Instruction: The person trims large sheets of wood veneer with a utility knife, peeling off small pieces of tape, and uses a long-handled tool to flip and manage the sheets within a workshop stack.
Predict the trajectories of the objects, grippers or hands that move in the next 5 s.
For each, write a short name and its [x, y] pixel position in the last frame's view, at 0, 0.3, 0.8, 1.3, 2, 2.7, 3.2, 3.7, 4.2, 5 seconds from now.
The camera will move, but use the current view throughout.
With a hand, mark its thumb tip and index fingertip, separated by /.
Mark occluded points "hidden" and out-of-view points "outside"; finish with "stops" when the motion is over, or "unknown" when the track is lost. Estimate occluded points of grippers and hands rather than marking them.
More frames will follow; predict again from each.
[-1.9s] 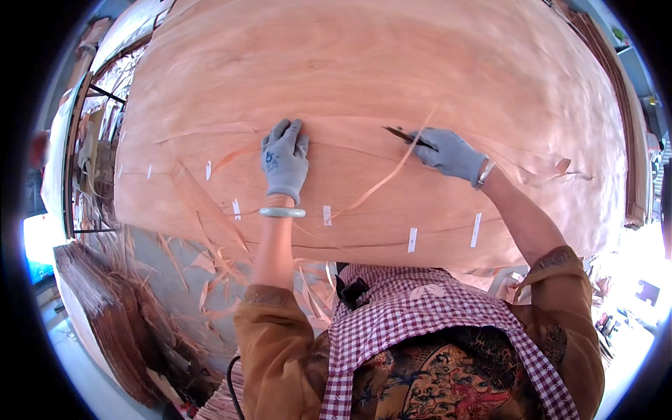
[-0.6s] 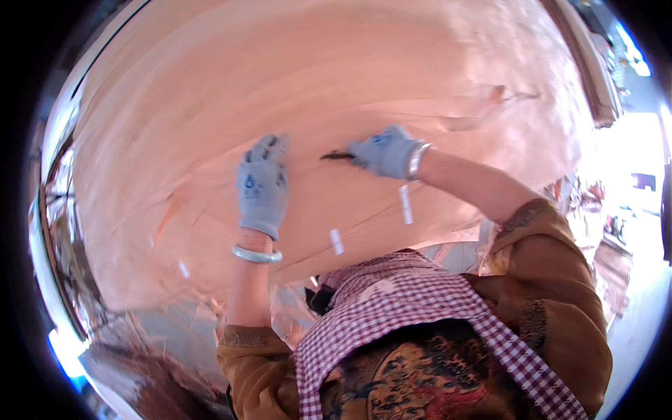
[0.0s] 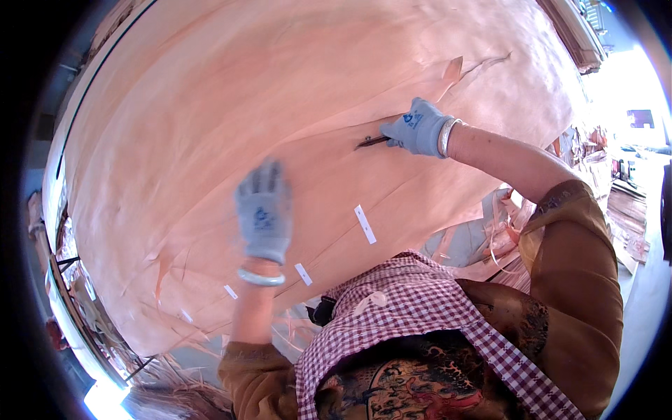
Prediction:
black utility knife: [374, 141] [370, 144] [378, 136] [408, 109] [359, 103] [356, 98] [188, 218] [280, 142] [278, 143] [324, 120]
left hand: [286, 185]/[281, 160] [345, 158]/[343, 126] [346, 162]/[346, 132] [345, 163]/[345, 133] [354, 156]/[351, 127] [208, 218]/[185, 225] [207, 216]/[172, 230] [199, 221]/[168, 228] [322, 159]/[307, 141] [319, 162]/[312, 139]
right hand: [406, 142]/[398, 138] [406, 145]/[395, 140] [411, 129]/[401, 125] [430, 102]/[423, 101] [367, 116]/[377, 112] [358, 110]/[368, 109] [201, 210]/[201, 203] [291, 140]/[300, 130] [300, 138]/[301, 130] [350, 117]/[348, 110]

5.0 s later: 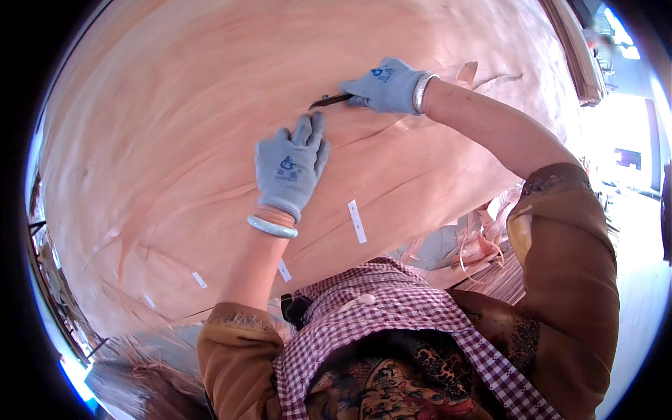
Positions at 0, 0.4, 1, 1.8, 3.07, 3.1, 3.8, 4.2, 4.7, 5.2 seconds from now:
black utility knife: [333, 100] [407, 97] [439, 115] [433, 139] [369, 96] [362, 96] [358, 89] [364, 80] [220, 245] [116, 323]
long veneer strip: [200, 202] [200, 202] [200, 202] [200, 202] [208, 186] [208, 184] [210, 337] hidden hidden hidden
jagged veneer offcut: [467, 72] [451, 58] [457, 81] [457, 191] hidden hidden hidden hidden hidden hidden
left hand: [321, 144]/[318, 117] [322, 143]/[324, 116] [322, 142]/[324, 114] [318, 145]/[319, 118] [330, 141]/[332, 115] [331, 141]/[333, 114] [193, 399]/[191, 401] [284, 380]/[285, 378] [261, 392]/[261, 388] [144, 397]/[138, 387]
right hand: [363, 102]/[361, 94] [423, 106]/[427, 103] [452, 128]/[458, 127] [441, 141]/[433, 119] [376, 119]/[382, 118] [367, 118]/[373, 116] [361, 111]/[365, 105] [367, 97]/[364, 90] [218, 260]/[225, 245] [123, 333]/[125, 324]

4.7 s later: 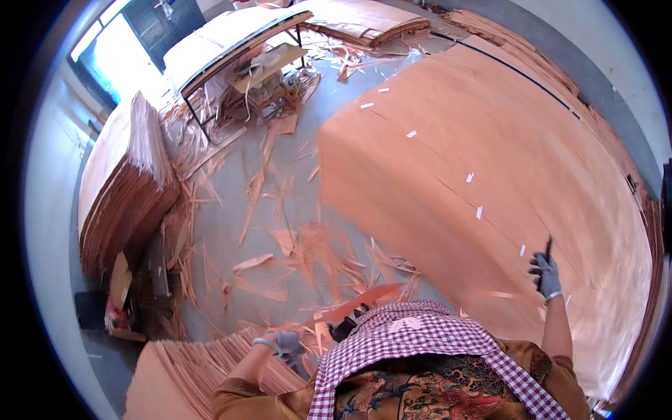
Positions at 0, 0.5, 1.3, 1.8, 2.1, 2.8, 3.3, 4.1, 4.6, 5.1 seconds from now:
black utility knife: [547, 252] [388, 161] [360, 82] [364, 87] [387, 83] [398, 69] [399, 64] [420, 60] [431, 34] outside
left hand: [297, 345]/[297, 342] [266, 182]/[275, 174] [229, 193]/[225, 199] [317, 86]/[317, 89] [350, 76]/[352, 80] [413, 68]/[414, 73] [415, 64]/[416, 67] [411, 64]/[413, 66] [426, 18]/[428, 20] [411, 19]/[416, 23]
right hand: [540, 255]/[537, 255] [383, 169]/[383, 172] [353, 84]/[344, 90] [357, 88]/[351, 91] [378, 82]/[374, 84] [390, 65]/[388, 70] [392, 60]/[392, 65] [412, 58]/[413, 60] [424, 30]/[430, 36] outside

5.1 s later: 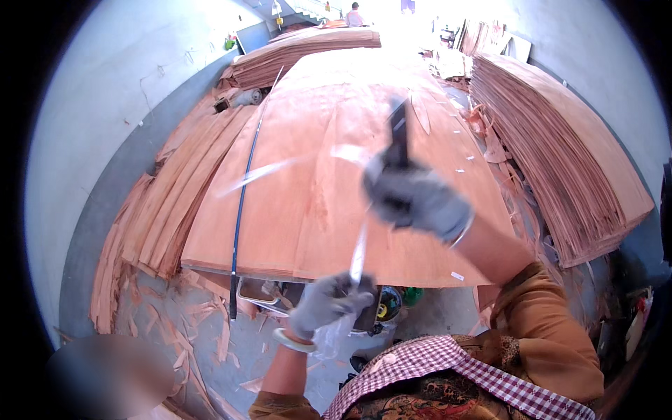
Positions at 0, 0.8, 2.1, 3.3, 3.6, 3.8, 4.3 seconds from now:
black utility knife: [398, 139] [411, 231] [293, 288] [542, 311] [568, 276] [575, 258] hidden
long white tape strip: [360, 247] [398, 295] [403, 271] [534, 324] [556, 279] [559, 258] hidden
left hand: [358, 287]/[359, 274] [352, 335]/[354, 336] [244, 309]/[243, 307] [529, 323]/[529, 323] [547, 274]/[545, 273] [536, 246]/[535, 245] [561, 217]/[560, 220]
right hand: [385, 172]/[378, 180] [416, 243]/[415, 245] [292, 296]/[295, 292] [539, 319]/[527, 319] [567, 285]/[561, 288] [575, 265]/[571, 269] [565, 210]/[559, 205]

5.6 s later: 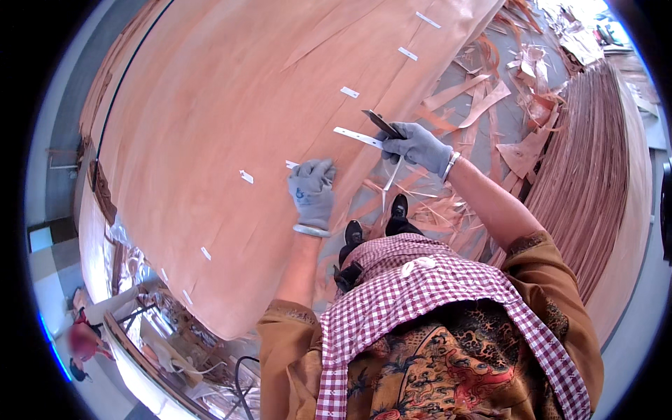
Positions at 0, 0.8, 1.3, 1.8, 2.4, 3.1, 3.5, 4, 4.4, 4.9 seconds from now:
black utility knife: [383, 125] [388, 129] [383, 134] [387, 131] [369, 35] [313, 66] [352, 14] [345, 14] [303, 37] [277, 84]
long white tape strip: [380, 146] [377, 137] [374, 139] [378, 143] [381, 72] [360, 90] [383, 54] [380, 51] [354, 63] [364, 90]
left hand: [334, 172]/[330, 163] [345, 164]/[356, 135] [348, 167]/[349, 135] [362, 176]/[357, 138] [352, 142]/[345, 124] [307, 93]/[296, 74] [310, 85]/[292, 62] [295, 90]/[267, 73] [287, 94]/[273, 83] [290, 91]/[281, 84]
right hand: [384, 145]/[376, 142] [392, 140]/[395, 135] [392, 144]/[389, 141] [392, 144]/[397, 141] [367, 59]/[354, 60] [318, 77]/[327, 79] [352, 25]/[352, 29] [347, 24]/[347, 29] [308, 47]/[315, 51] [294, 79]/[295, 73]

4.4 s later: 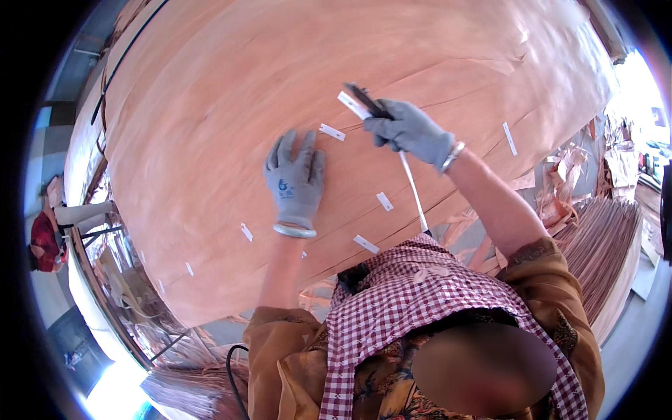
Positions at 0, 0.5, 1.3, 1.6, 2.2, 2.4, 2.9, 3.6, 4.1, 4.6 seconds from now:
black utility knife: [369, 102] [314, 133] [336, 100] [336, 99] [366, 82] [388, 92] [381, 105] [332, 113] [365, 97] [387, 105]
long white tape strip: [407, 173] [400, 196] [387, 165] [388, 164] [399, 163] [411, 170] [412, 174] [386, 176] [397, 170] [415, 175]
short white tape piece: [332, 132] [334, 127] [337, 120] [338, 118] [356, 117] [376, 128] [374, 136] [331, 130] stops
left hand: [319, 156]/[309, 135] [324, 155]/[318, 142] [323, 156]/[316, 139] [332, 161]/[329, 145] [323, 149]/[318, 136] [329, 137]/[323, 125] [332, 143]/[326, 130] [330, 150]/[325, 137] [340, 158]/[330, 132] [343, 164]/[328, 134]
right hand: [368, 123]/[373, 127] [334, 139]/[339, 130] [335, 120]/[345, 122] [338, 121]/[346, 124] [359, 106]/[362, 114] [378, 119]/[381, 124] [376, 130]/[380, 134] [333, 129]/[348, 132] [363, 116]/[363, 120] [384, 127]/[386, 128]

